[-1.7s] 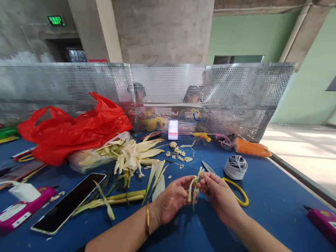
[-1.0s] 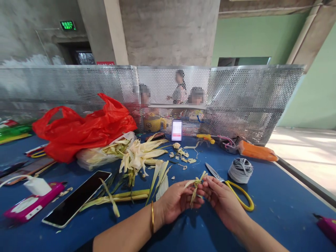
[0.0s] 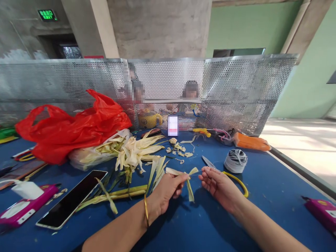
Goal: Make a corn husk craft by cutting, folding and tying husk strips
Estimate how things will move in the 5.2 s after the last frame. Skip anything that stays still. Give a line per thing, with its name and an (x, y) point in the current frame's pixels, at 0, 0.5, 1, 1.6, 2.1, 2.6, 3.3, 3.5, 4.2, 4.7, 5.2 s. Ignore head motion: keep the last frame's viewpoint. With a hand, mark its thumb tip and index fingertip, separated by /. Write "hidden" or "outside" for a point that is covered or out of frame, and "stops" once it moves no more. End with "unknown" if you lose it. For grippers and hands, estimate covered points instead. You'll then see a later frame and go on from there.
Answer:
small tied corn husk piece: (187, 178) (175, 171) (177, 168) (185, 181) (181, 183) (174, 174) (172, 172) (172, 172) (174, 170) (178, 172) (179, 170)
scissors with red and yellow handles: (222, 174) (218, 175) (205, 169) (207, 175) (213, 171) (202, 190) (202, 192) (202, 192) (202, 193) (202, 185) (200, 187)
left hand: (190, 175)/(187, 182) (178, 168)/(173, 174) (178, 163)/(179, 170) (189, 176)/(183, 185) (187, 179)/(181, 185) (176, 166)/(174, 173) (175, 163)/(173, 172) (176, 163)/(174, 171) (177, 162)/(171, 170) (180, 165)/(180, 171) (181, 165)/(178, 174)
right hand: (203, 168)/(203, 169) (229, 183)/(224, 178) (201, 176)/(200, 166) (196, 179)/(198, 172) (201, 171)/(205, 168) (204, 181)/(193, 196) (203, 183)/(195, 200) (202, 183)/(195, 201) (200, 184)/(195, 203) (199, 181)/(198, 195) (192, 195)/(199, 199)

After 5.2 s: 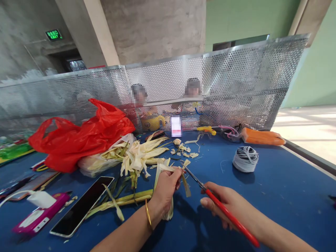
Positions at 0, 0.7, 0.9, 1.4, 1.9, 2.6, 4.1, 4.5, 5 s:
small tied corn husk piece: (183, 174) (184, 174) (184, 174) (186, 170) (192, 189) (200, 188) (198, 195) (198, 195) (181, 167)
scissors with red and yellow handles: (207, 191) (207, 193) (208, 187) (214, 177) (216, 174) (213, 181) (209, 186) (209, 186) (216, 183)
left hand: (185, 168)/(183, 177) (186, 168)/(183, 177) (186, 167)/(186, 173) (189, 171)/(189, 172) (196, 180)/(202, 190) (188, 169)/(199, 182) (207, 195)/(200, 193) (205, 198)/(199, 193) (182, 166)/(179, 166)
right hand: (198, 201)/(206, 204) (197, 199)/(208, 204) (199, 192)/(209, 199) (206, 186)/(205, 174) (205, 184)/(205, 167) (202, 193)/(201, 178) (201, 197)/(202, 186) (201, 196)/(201, 183) (207, 193)/(206, 185)

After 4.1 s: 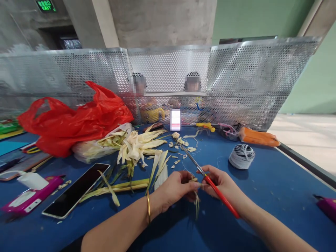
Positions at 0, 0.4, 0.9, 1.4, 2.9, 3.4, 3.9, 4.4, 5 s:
small tied corn husk piece: (195, 186) (195, 186) (180, 159) (181, 159) (178, 160) (179, 156) (174, 150) (178, 151) (180, 154)
scissors with red and yellow handles: (206, 178) (206, 178) (213, 176) (208, 178) (211, 172) (214, 169) (212, 169) (208, 173) (208, 175)
left hand: (205, 186)/(197, 184) (202, 190)/(195, 185) (182, 158)/(178, 158) (180, 159)/(178, 157) (176, 156)/(174, 157) (173, 152)/(172, 153) (170, 152)/(169, 151) (172, 154)/(174, 153) (175, 156)/(176, 156)
right hand: (198, 188)/(199, 178) (198, 188)/(198, 176) (205, 184)/(204, 177) (202, 186)/(200, 178) (203, 178)/(203, 170) (205, 176)/(206, 163) (206, 177)/(206, 163) (203, 183)/(202, 167) (204, 183)/(202, 168)

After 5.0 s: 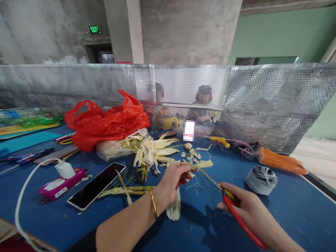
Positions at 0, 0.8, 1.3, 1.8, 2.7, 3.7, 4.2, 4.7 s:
small tied corn husk piece: (196, 167) (195, 167) (196, 168) (195, 166) (193, 169) (205, 175) (203, 175) (201, 176)
scissors with red and yellow handles: (224, 194) (222, 195) (223, 195) (223, 197) (211, 203) stops
left hand: (192, 168)/(192, 168) (192, 166)/(189, 166) (192, 166)/(190, 167) (192, 165)/(189, 166) (194, 167)/(191, 167) (204, 175)/(203, 173) (206, 178)/(204, 173) (206, 178)/(202, 177)
right hand: (220, 202)/(216, 185) (215, 206)/(213, 186) (218, 204)/(214, 189) (218, 204)/(217, 196) (217, 210)/(218, 212) (200, 179)/(199, 181) (208, 176)/(206, 178) (207, 178)/(206, 181)

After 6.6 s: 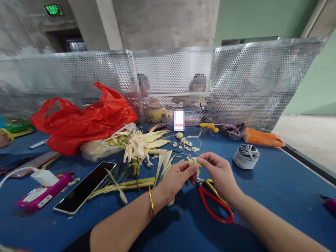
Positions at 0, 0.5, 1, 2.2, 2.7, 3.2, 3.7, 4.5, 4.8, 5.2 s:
scissors with red and yellow handles: (203, 185) (203, 185) (203, 185) (203, 185) (203, 185) (203, 184) (200, 174) (204, 168) (202, 170) (205, 167)
wide pale corn husk leaf: (171, 200) (171, 200) (171, 200) (171, 200) (171, 200) (171, 200) (171, 200) (154, 189) (165, 186) (193, 211)
left hand: (200, 166)/(196, 175) (197, 165)/(194, 172) (193, 162)/(192, 165) (193, 161)/(189, 161) (170, 145)/(171, 150) (165, 145)/(165, 145) (163, 143)/(162, 144) (170, 167)/(168, 167) (185, 157)/(182, 162) (200, 173)/(194, 174)
right hand: (197, 158)/(199, 163) (198, 154)/(197, 160) (190, 165)/(194, 172) (187, 171)/(193, 179) (196, 159)/(195, 162) (224, 195)/(208, 182) (216, 188)/(201, 175) (213, 173)/(208, 166) (203, 175)/(196, 162) (199, 194)/(188, 192)

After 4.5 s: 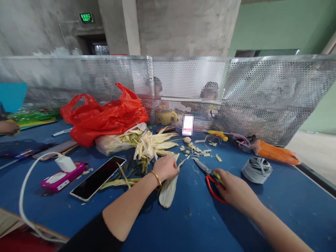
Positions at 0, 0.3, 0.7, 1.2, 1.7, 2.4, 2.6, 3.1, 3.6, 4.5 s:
scissors with red and yellow handles: (211, 176) (210, 177) (213, 174) (213, 174) (213, 174) (217, 171) (215, 174) (212, 179) (211, 180) (220, 180)
wide pale corn husk leaf: (169, 188) (184, 183) (207, 212) (215, 185) (201, 190) (181, 174) (179, 172) (181, 175) (178, 176) (202, 191)
left hand: (177, 170)/(175, 170) (195, 162)/(190, 167) (209, 179)/(202, 180) (206, 168)/(205, 172) (207, 172)/(205, 175) (193, 157)/(190, 163) (191, 156)/(186, 163) (193, 160)/(189, 166) (195, 161)/(189, 166) (203, 170)/(198, 168)
right hand: (220, 183)/(215, 174) (210, 182)/(205, 169) (207, 201)/(197, 196) (211, 174)/(208, 179) (202, 187)/(204, 196) (215, 183)/(210, 171) (214, 180)/(210, 175) (209, 189)/(204, 182) (206, 189)/(207, 192) (197, 192)/(198, 195)

